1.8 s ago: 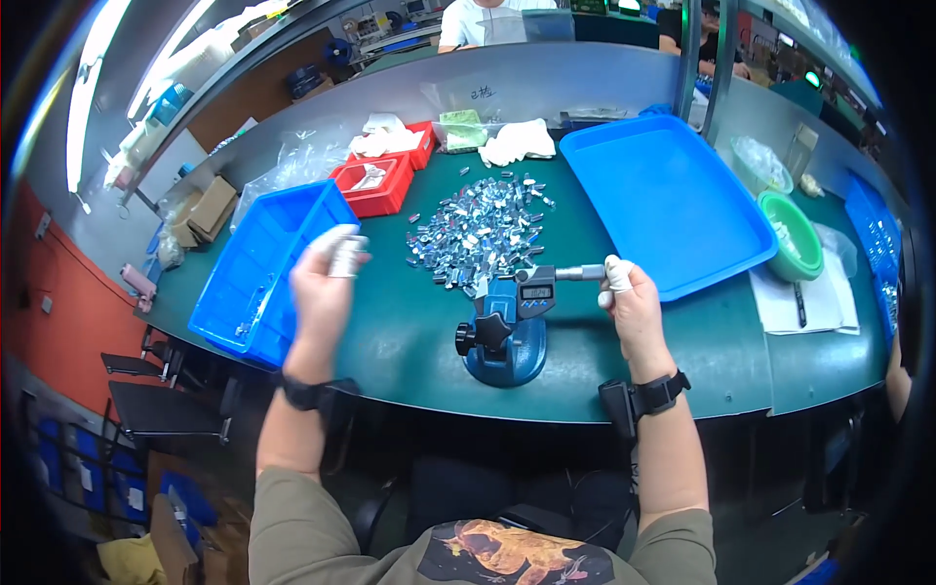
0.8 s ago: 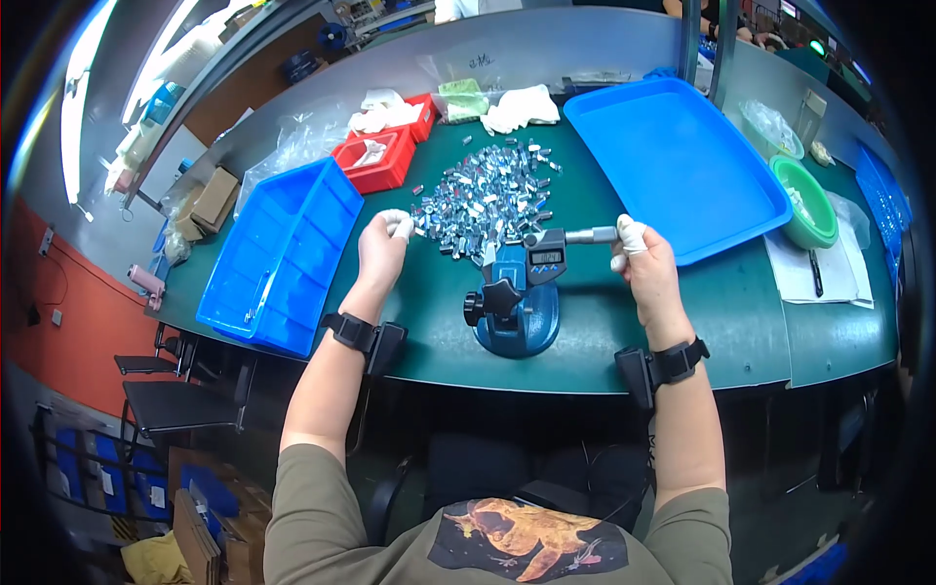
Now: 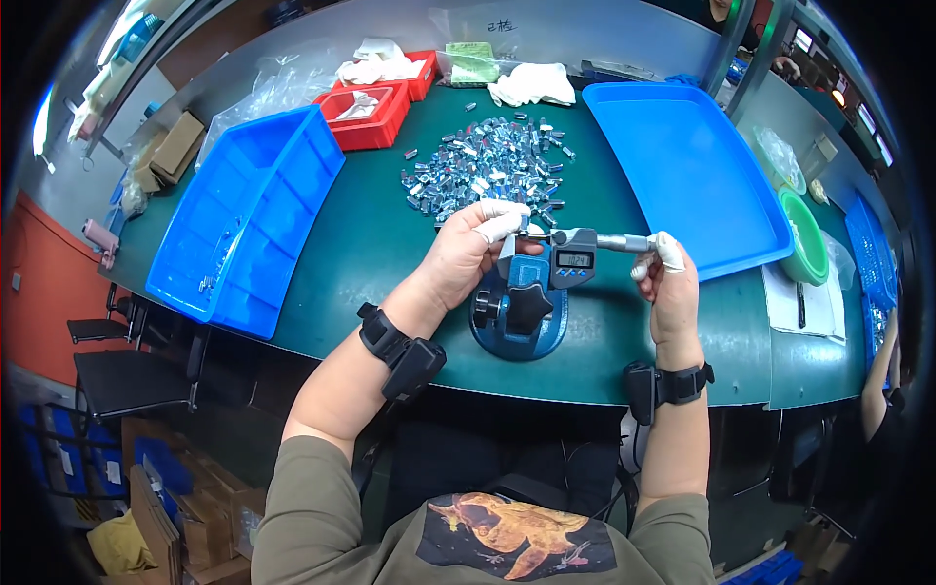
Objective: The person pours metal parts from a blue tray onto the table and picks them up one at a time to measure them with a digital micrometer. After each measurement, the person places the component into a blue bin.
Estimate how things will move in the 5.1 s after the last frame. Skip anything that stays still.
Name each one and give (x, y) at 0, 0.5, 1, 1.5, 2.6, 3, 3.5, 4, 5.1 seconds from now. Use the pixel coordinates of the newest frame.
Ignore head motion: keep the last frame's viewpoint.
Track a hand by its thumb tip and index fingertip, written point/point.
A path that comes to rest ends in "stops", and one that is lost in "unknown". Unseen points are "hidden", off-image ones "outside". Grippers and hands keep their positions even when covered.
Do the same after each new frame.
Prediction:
small shiny metal part: hidden hidden hidden hidden (511, 207) (534, 227) (526, 227) (521, 221) hidden
left hand: (515, 215)/(528, 210) (516, 215)/(529, 209) (505, 213)/(512, 205) (238, 219)/(231, 205) (503, 211)/(507, 195) (520, 221)/(534, 208) (515, 219)/(536, 213) (508, 215)/(523, 208) (448, 238)/(442, 225)

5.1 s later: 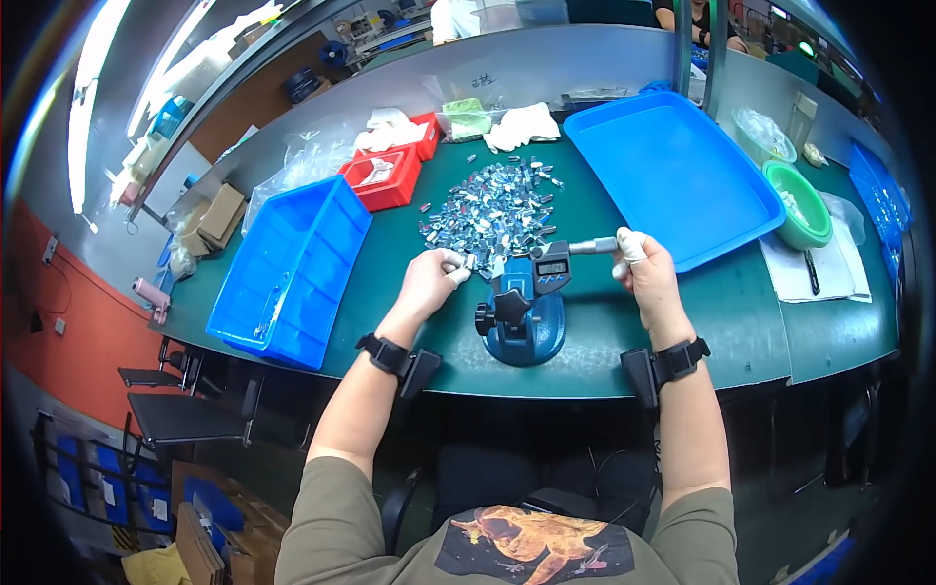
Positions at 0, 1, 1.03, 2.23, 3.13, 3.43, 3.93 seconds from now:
small shiny metal part: (467, 265) (517, 248) (517, 248) hidden hidden hidden hidden
left hand: (463, 272)/(457, 262) (503, 241)/(517, 237) (504, 241)/(518, 236) (368, 254)/(364, 243) (507, 248)/(515, 236) stops

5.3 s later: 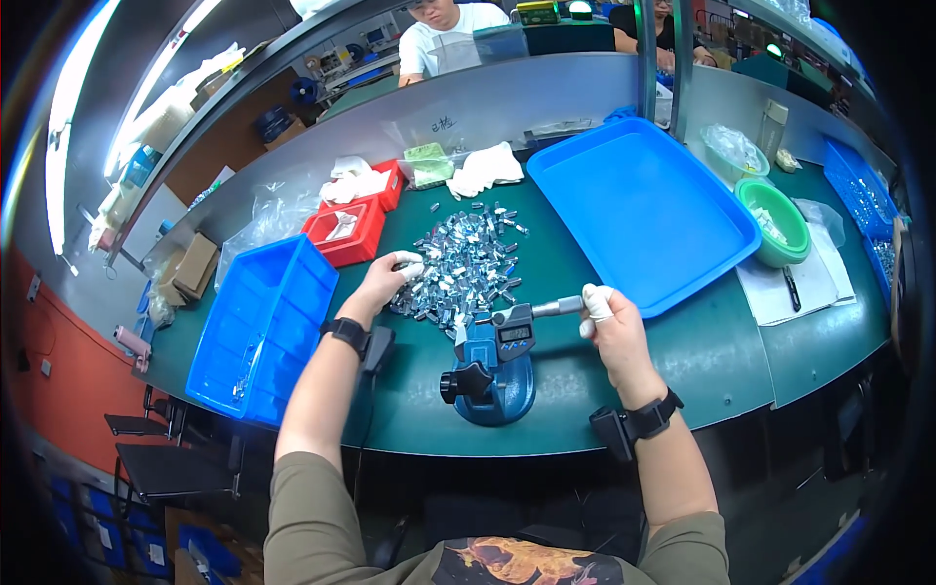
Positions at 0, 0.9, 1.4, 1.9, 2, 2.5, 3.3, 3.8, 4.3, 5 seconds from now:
pile of small metal parts: (461, 268) (462, 284) (451, 281) (452, 286) (459, 283) (457, 291) (452, 288) (430, 280) stops
small shiny metal part: hidden hidden hidden hidden hidden hidden hidden (455, 285) (483, 307) (484, 310)
left hand: (419, 271)/(419, 263) (506, 231)/(508, 224) (471, 236)/(470, 234) (472, 229)/(462, 222) (501, 230)/(494, 217) (499, 279)/(494, 270) (439, 284)/(440, 277) (449, 293)/(459, 282) (472, 307)/(483, 295) (475, 308)/(485, 300)

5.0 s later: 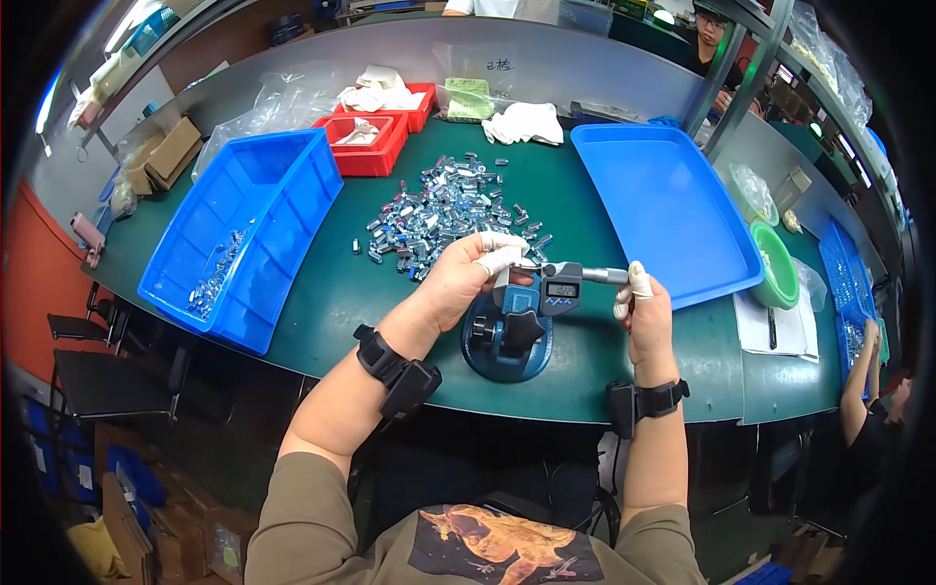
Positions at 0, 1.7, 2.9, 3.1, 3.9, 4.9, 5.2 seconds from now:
small shiny metal part: hidden (404, 242) (520, 256) (521, 256) (495, 229) (437, 205) hidden
left hand: (516, 252)/(523, 247) (407, 257)/(402, 244) (512, 253)/(526, 247) (514, 251)/(526, 247) (483, 230)/(494, 216) (433, 211)/(433, 195) (225, 207)/(221, 195)

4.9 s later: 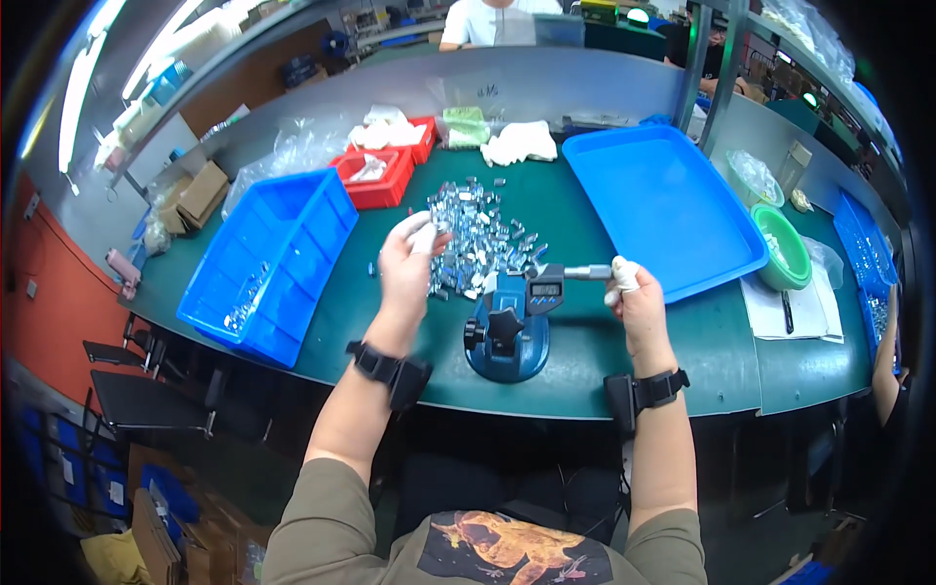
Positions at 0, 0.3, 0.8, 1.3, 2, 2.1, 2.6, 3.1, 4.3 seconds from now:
small shiny metal part: hidden hidden hidden (497, 241) (511, 262) (512, 261) (509, 262) hidden hidden
left hand: (432, 230)/(433, 216) (253, 238)/(249, 228) (433, 257)/(438, 246) (493, 241)/(500, 235) (505, 257)/(516, 254) (505, 256)/(516, 254) (498, 259)/(508, 255) (241, 262)/(237, 250) (471, 246)/(472, 237)

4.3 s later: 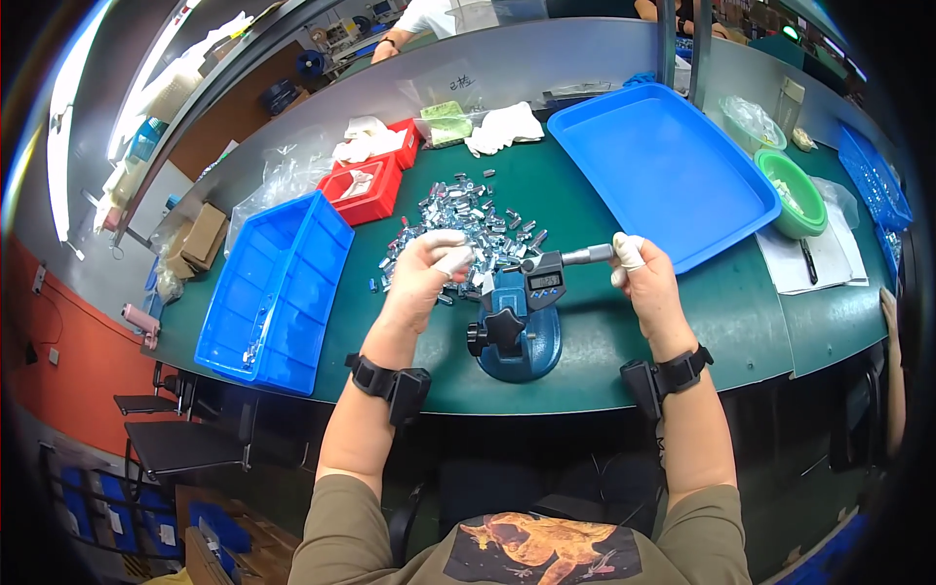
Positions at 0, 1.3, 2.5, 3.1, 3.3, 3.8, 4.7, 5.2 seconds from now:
small shiny metal part: (469, 247) (503, 262) (499, 258) (431, 242) hidden hidden hidden hidden
small shiny metal part: hidden hidden hidden hidden hidden (393, 261) (505, 263) (505, 262)
left hand: (462, 250)/(461, 241) (492, 259)/(511, 250) (491, 260)/(505, 244) (415, 249)/(420, 232) (273, 272)/(272, 258) (393, 271)/(389, 259) (495, 258)/(504, 250) (496, 258)/(505, 251)

